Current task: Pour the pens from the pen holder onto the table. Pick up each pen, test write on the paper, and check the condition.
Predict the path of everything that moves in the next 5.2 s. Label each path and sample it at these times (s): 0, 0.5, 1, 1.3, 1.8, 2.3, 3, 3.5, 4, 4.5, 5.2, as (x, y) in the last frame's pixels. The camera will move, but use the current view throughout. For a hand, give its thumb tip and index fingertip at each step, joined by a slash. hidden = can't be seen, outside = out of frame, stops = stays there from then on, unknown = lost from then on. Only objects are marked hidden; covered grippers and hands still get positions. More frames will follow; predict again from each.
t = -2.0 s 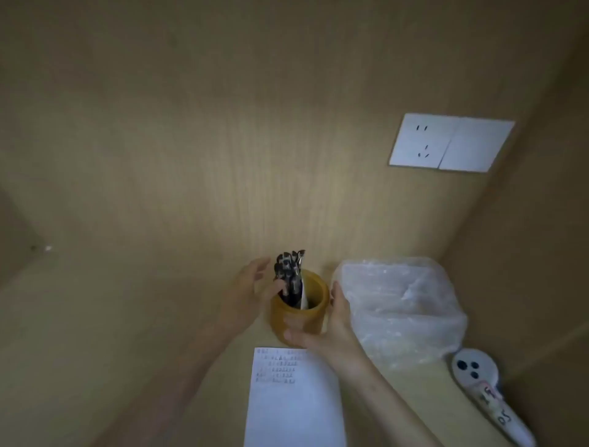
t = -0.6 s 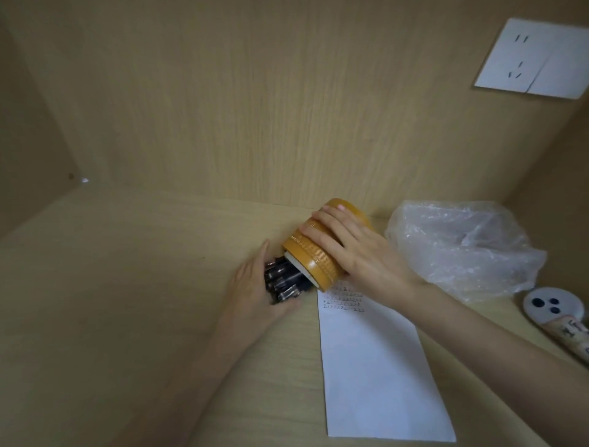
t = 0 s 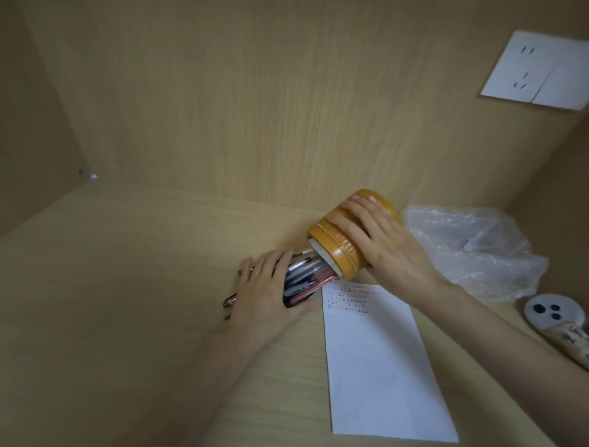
orange bamboo pen holder: (353, 234) (393, 202) (354, 221) stops
bunch of black gel pens: (281, 281) (274, 284) (283, 286) (285, 286) (278, 288) (246, 280) (246, 283) (239, 281) (239, 286) stops
red gel pen with barcode label: hidden hidden hidden hidden hidden hidden (283, 277) (285, 315) (335, 295) (366, 311) (414, 293)
left hand: (317, 299)/(293, 250) (297, 307)/(285, 261) (307, 314)/(292, 266) (306, 316)/(293, 262) (300, 301)/(280, 271) (271, 281)/(228, 261) (257, 294)/(268, 279) (261, 304)/(263, 288) (313, 306)/(318, 304) (352, 326)/(351, 347) (354, 355)/(357, 326)
right hand: (360, 248)/(334, 211) (395, 229)/(390, 171) (339, 235)/(367, 203) (339, 237)/(369, 204) (337, 302)/(333, 279) (344, 360)/(330, 314) (283, 295)/(272, 279) (287, 310)/(292, 298) (339, 294)/(346, 285) (347, 304)/(362, 319) (378, 272)/(376, 288)

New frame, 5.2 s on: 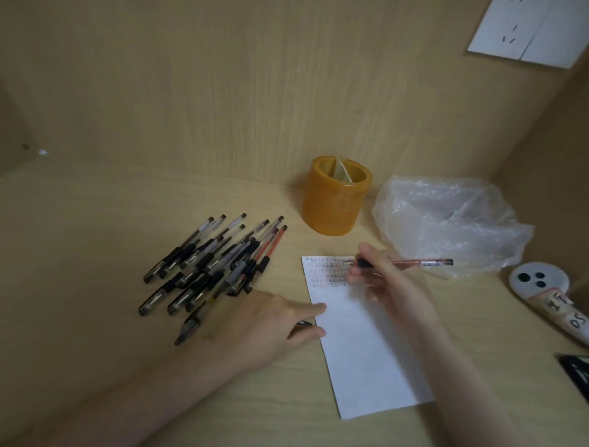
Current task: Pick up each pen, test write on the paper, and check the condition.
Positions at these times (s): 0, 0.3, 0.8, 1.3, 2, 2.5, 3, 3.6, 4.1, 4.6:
red gel pen with barcode label: (399, 264) (364, 252) (363, 261) (361, 261) (362, 261) (360, 261) (359, 262) (358, 261) (360, 260) (389, 250)
left hand: (334, 333)/(338, 302) (342, 327)/(346, 292) (338, 321)/(334, 280) (339, 323)/(336, 278) (342, 324)/(339, 278) (341, 325)/(339, 278) (339, 326)/(337, 280) (334, 334)/(326, 305) (340, 323)/(337, 281) (332, 317)/(329, 277)
right hand: (360, 244)/(358, 261) (326, 251)/(344, 269) (328, 262)/(336, 281) (327, 266)/(337, 282) (327, 264)/(337, 280) (327, 268)/(340, 282) (323, 269)/(336, 283) (322, 270)/(335, 283) (326, 270)/(341, 282) (363, 222)/(358, 246)

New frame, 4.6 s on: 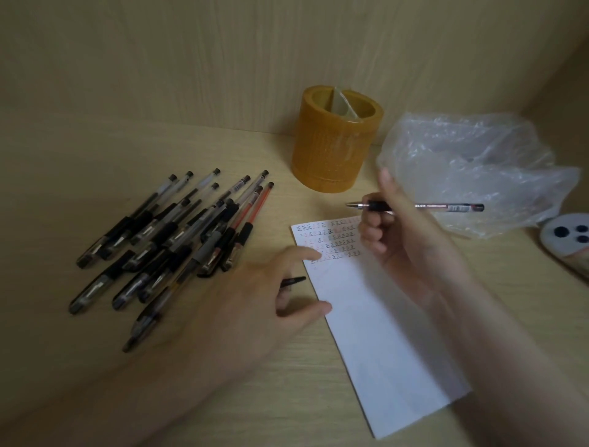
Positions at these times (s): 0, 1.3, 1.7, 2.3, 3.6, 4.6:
red gel pen with barcode label: (415, 206) (355, 235) (344, 216) (339, 203) stops
red gel pen with black grip: (248, 226) (248, 226) (248, 226) (255, 225) (363, 238) (384, 229)
left hand: (342, 302)/(334, 248) (314, 262)/(324, 287) (328, 253)/(339, 255) (242, 261)/(229, 256) (333, 251)/(301, 296) (338, 321)/(340, 284)
right hand: (378, 170)/(372, 204) (330, 241)/(319, 250) (331, 205)/(319, 237) (341, 196)/(320, 215) (314, 240)/(334, 259) (336, 228)/(353, 256)

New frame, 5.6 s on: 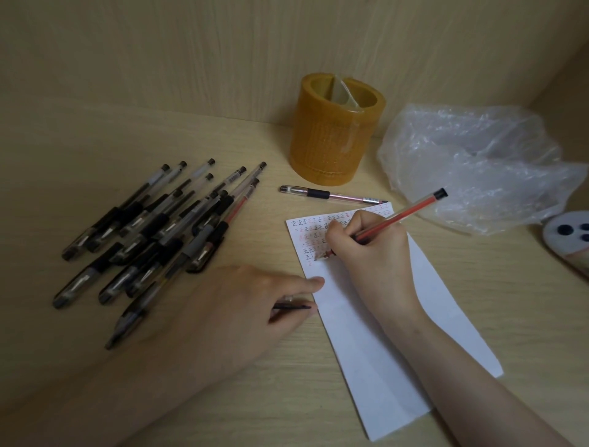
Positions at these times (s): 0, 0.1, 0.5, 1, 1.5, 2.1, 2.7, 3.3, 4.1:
red gel pen with black grip: (381, 226) (381, 226) (382, 225) (381, 226) (386, 224) (415, 215) (372, 237) (350, 224) (351, 223)
left hand: (324, 319)/(328, 296) (324, 317)/(331, 295) (323, 313)/(327, 292) (326, 318)/(328, 296) (324, 313)/(330, 293) (325, 282)/(337, 252) (322, 281)/(319, 218) (308, 256)/(306, 275) (281, 236)/(272, 239)
right hand: (333, 226)/(349, 251) (333, 228)/(354, 251) (333, 227)/(352, 251) (332, 230)/(351, 252) (335, 229)/(354, 251) (387, 181)/(367, 207) (323, 228)/(354, 251) (327, 228)/(316, 240) (347, 204)/(325, 226)

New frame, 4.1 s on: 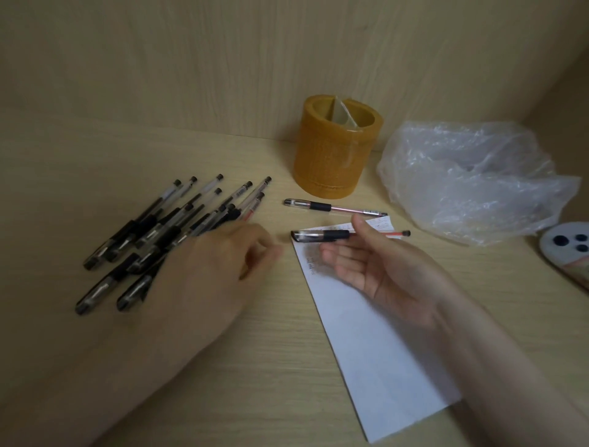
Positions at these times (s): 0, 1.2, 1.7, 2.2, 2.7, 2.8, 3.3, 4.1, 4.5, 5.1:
red gel pen with black grip: (351, 235) (350, 220) stops
red gel pen with black grip: (236, 229) (342, 245) (348, 253) (390, 236) stops
left hand: (285, 247)/(277, 250) (314, 265)/(321, 274) (324, 273)/(327, 282) (337, 323)/(341, 304) (336, 334)/(341, 314) (337, 333)/(342, 313) (333, 318)/(340, 304) (331, 314)/(340, 303) (331, 325)/(340, 309) (331, 316)/(342, 304)
right hand: (347, 216)/(326, 238) (322, 234)/(332, 262) (336, 242)/(337, 262) (353, 218)/(345, 240) (345, 236)/(358, 256) (345, 236)/(357, 256) (342, 236)/(359, 256) (343, 240)/(357, 256) (341, 239)/(357, 256) (345, 243)/(362, 256)

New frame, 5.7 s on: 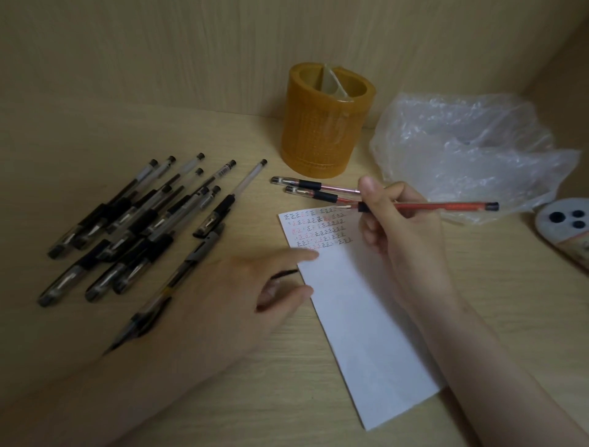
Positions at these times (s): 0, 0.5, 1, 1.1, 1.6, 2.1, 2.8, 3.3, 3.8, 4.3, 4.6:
red gel pen with black grip: (416, 206) (376, 218) (338, 213) (340, 214) (350, 202) (349, 187) (344, 186) stops
gray retractable pen: (167, 288) (167, 288) (167, 288) (167, 288) hidden hidden (303, 226) (396, 213) (416, 227) (406, 236) (381, 206)
left hand: (317, 295)/(327, 257) (292, 262)/(304, 203) (309, 253)/(294, 280) (311, 259)/(291, 282) (304, 247)/(275, 268) (232, 233)/(207, 219) (277, 209)/(287, 203) (321, 295)/(330, 281) (314, 302)/(328, 294) (312, 305)/(326, 296) (308, 300)/(320, 297)
right hand: (366, 179)/(378, 210) (335, 204)/(364, 228) (317, 231)/(309, 231) (316, 231)/(311, 235) (344, 194)/(328, 220) (357, 182)/(334, 192) (353, 187)/(306, 201) (404, 174)/(395, 175) (448, 162)/(434, 212) (406, 164)/(377, 164) (390, 167)/(341, 201)

